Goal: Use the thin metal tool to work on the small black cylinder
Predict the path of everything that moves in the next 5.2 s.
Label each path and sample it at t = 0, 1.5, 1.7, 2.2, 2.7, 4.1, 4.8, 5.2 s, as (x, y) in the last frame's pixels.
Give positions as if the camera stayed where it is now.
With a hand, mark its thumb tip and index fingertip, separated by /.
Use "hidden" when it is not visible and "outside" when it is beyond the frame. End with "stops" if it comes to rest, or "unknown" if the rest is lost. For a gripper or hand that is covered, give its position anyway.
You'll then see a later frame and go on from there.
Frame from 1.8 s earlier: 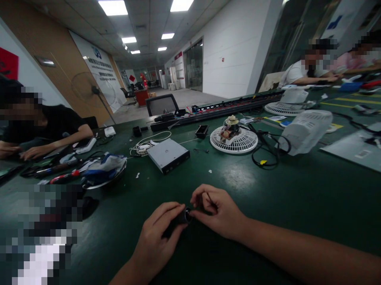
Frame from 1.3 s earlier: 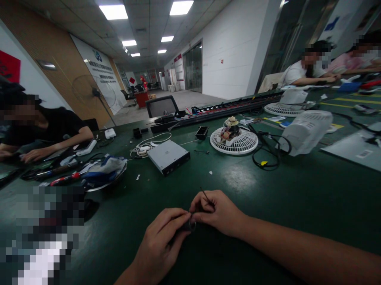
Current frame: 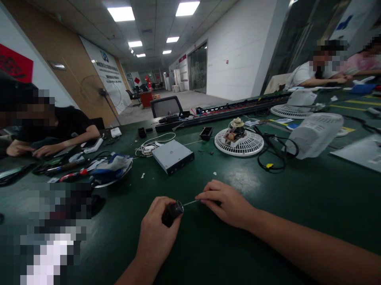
small black cylinder: (173, 212) (178, 217) (176, 215) (180, 220) (184, 230) (178, 214) (174, 212) (180, 217)
thin metal screwdriver with dark handle: (198, 201) (202, 203) (203, 194) (205, 207) (207, 217) (201, 203) (207, 219) (206, 213)
small round metal cap: (181, 207) (194, 214) (194, 214) (193, 213) hidden (186, 211) hidden hidden
left hand: (177, 212)/(177, 205) (182, 217)/(186, 211) (180, 215)/(183, 208) (184, 220)/(187, 212) (191, 230)/(196, 221) (180, 217)/(184, 208) (176, 214)/(179, 203) (182, 221)/(187, 210)
right hand: (204, 199)/(194, 199) (203, 207)/(200, 206) (202, 198)/(206, 203) (197, 213)/(195, 211) (197, 219)/(198, 219) (204, 205)/(201, 206) (204, 227)/(205, 221) (199, 227)/(197, 217)

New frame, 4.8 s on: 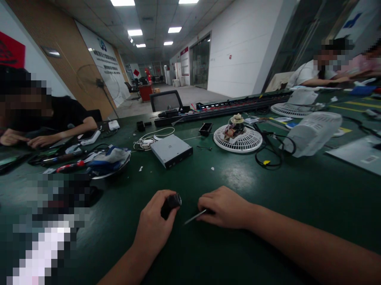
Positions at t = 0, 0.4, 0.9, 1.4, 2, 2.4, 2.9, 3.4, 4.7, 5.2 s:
small black cylinder: (171, 204) (177, 209) (181, 212) (181, 216) (185, 220) (185, 219) (165, 199) (175, 204) (178, 204) (173, 200)
thin metal screwdriver with dark handle: (204, 211) (203, 205) (198, 201) (198, 201) (202, 199) (202, 202) (194, 195) (196, 198) (195, 194) (195, 194)
small round metal cap: hidden hidden (192, 209) (190, 212) (191, 219) (191, 219) (172, 194) (181, 201) (183, 202) (201, 202)
left hand: (173, 206)/(176, 196) (179, 213)/(184, 202) (182, 216)/(184, 213) (186, 220)/(184, 222) (185, 225)/(183, 232) (186, 225)/(185, 231) (169, 200)/(167, 204) (174, 208)/(177, 212) (175, 208)/(181, 209) (173, 206)/(176, 203)
right hand: (200, 219)/(201, 213) (195, 219)/(194, 209) (193, 221)/(187, 209) (193, 215)/(191, 211) (194, 219)/(193, 213) (196, 220)/(194, 213) (200, 196)/(196, 196) (198, 201)/(192, 198) (203, 194)/(192, 193) (201, 197)/(193, 195)

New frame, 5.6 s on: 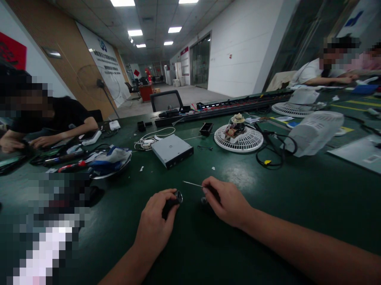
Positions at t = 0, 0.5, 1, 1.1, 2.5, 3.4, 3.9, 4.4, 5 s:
small black cylinder: (173, 202) (173, 200) (182, 207) (182, 207) (185, 213) (179, 208) (169, 201) (172, 205) (176, 205)
thin metal screwdriver with dark handle: (202, 186) (202, 202) (205, 204) (204, 209) (202, 205) (201, 194) (197, 191) (195, 200) (198, 202)
small round metal cap: (204, 200) hidden hidden hidden hidden (188, 206) (176, 197) (180, 203) (192, 207)
left hand: (174, 205)/(177, 200) (173, 203)/(173, 189) (183, 212)/(186, 199) (182, 211)/(186, 200) (185, 216)/(190, 206) (179, 212)/(184, 200) (172, 203)/(170, 196) (173, 207)/(177, 201) (174, 208)/(180, 201)
right hand: (204, 192)/(202, 193) (200, 203)/(200, 202) (197, 210)/(194, 204) (197, 212)/(192, 206) (195, 208)/(197, 206) (196, 206)/(194, 197) (203, 193)/(192, 186) (203, 201)/(191, 199) (202, 204)/(194, 203)

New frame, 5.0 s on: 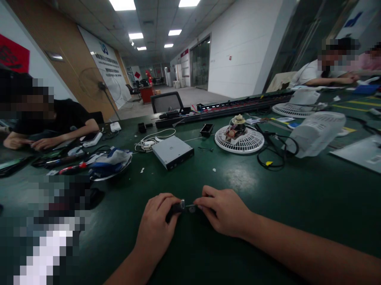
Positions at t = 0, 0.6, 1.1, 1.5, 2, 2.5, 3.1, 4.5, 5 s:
small black cylinder: (176, 207) (169, 201) (185, 216) (185, 221) (185, 218) (188, 224) (190, 226) (176, 211) (172, 205)
thin metal screwdriver with dark handle: (198, 204) (200, 209) (208, 219) (214, 225) (211, 230) (209, 227) (211, 222) (198, 204) (202, 192)
small round metal cap: (192, 209) (193, 211) (193, 213) (194, 217) (195, 219) (196, 223) hidden (185, 209) hidden
left hand: (175, 210)/(180, 203) (171, 203)/(171, 194) (185, 217)/(192, 213) (187, 222)/(192, 215) (186, 220)/(192, 213) (187, 223)/(196, 220) (191, 229)/(198, 219) (176, 213)/(182, 206) (174, 207)/(178, 198)
right hand: (202, 206)/(195, 205) (196, 211)/(191, 206) (196, 216)/(194, 213) (197, 214)/(195, 211) (198, 224)/(191, 211) (195, 223)/(192, 215) (198, 220)/(196, 218) (201, 206)/(192, 205) (198, 205)/(197, 196)

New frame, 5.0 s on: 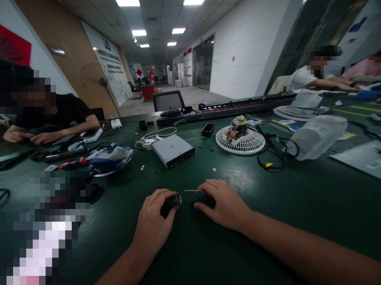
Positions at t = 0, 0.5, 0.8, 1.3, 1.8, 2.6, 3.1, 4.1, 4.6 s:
small black cylinder: (171, 203) (172, 205) (175, 206) (179, 210) (184, 218) (188, 220) (184, 222) (185, 216) (183, 217)
thin metal screwdriver with dark handle: (202, 191) (201, 210) (200, 207) (205, 211) (203, 219) (211, 214) (209, 227) stops
left hand: (173, 205)/(177, 196) (175, 207)/(179, 197) (176, 210)/(181, 199) (180, 213)/(186, 204) (187, 221)/(193, 212) (189, 221)/(195, 212) (187, 221)/(195, 214) (186, 221)/(192, 208) (186, 221)/(192, 210)
right hand: (198, 204)/(197, 195) (197, 218)/(197, 213) (198, 211)/(198, 207) (196, 207)/(193, 207) (195, 213)/(194, 216) (196, 212)/(198, 206) (198, 218)/(193, 211) (197, 212)/(191, 206) (194, 214)/(191, 207)

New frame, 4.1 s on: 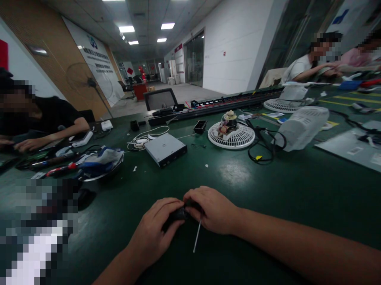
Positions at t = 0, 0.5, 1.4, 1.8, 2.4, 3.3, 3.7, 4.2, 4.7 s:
small black cylinder: (177, 215) (175, 215) (163, 205) (162, 204) (167, 208) (161, 202) (163, 203) (168, 209) (171, 210)
thin metal screwdriver with dark handle: (199, 226) (199, 223) (192, 191) (185, 196) (188, 200) (191, 202) (189, 196) (198, 182) (193, 188)
small round metal cap: hidden hidden (172, 198) (169, 199) (174, 203) hidden hidden (195, 197) (188, 195)
left hand: (178, 219)/(184, 206) (178, 219)/(184, 207) (168, 205)/(168, 198) (165, 204)/(165, 198) (170, 207)/(173, 201) (164, 203)/(165, 198) (167, 204)/(167, 199) (172, 209)/(173, 206) (175, 212)/(175, 209)
right hand: (189, 210)/(183, 204) (187, 211)/(184, 205) (192, 196)/(187, 183) (192, 196)/(181, 195) (191, 203)/(184, 202) (187, 223)/(192, 205) (190, 198)/(189, 199) (192, 188)/(194, 191) (189, 198)/(185, 194)

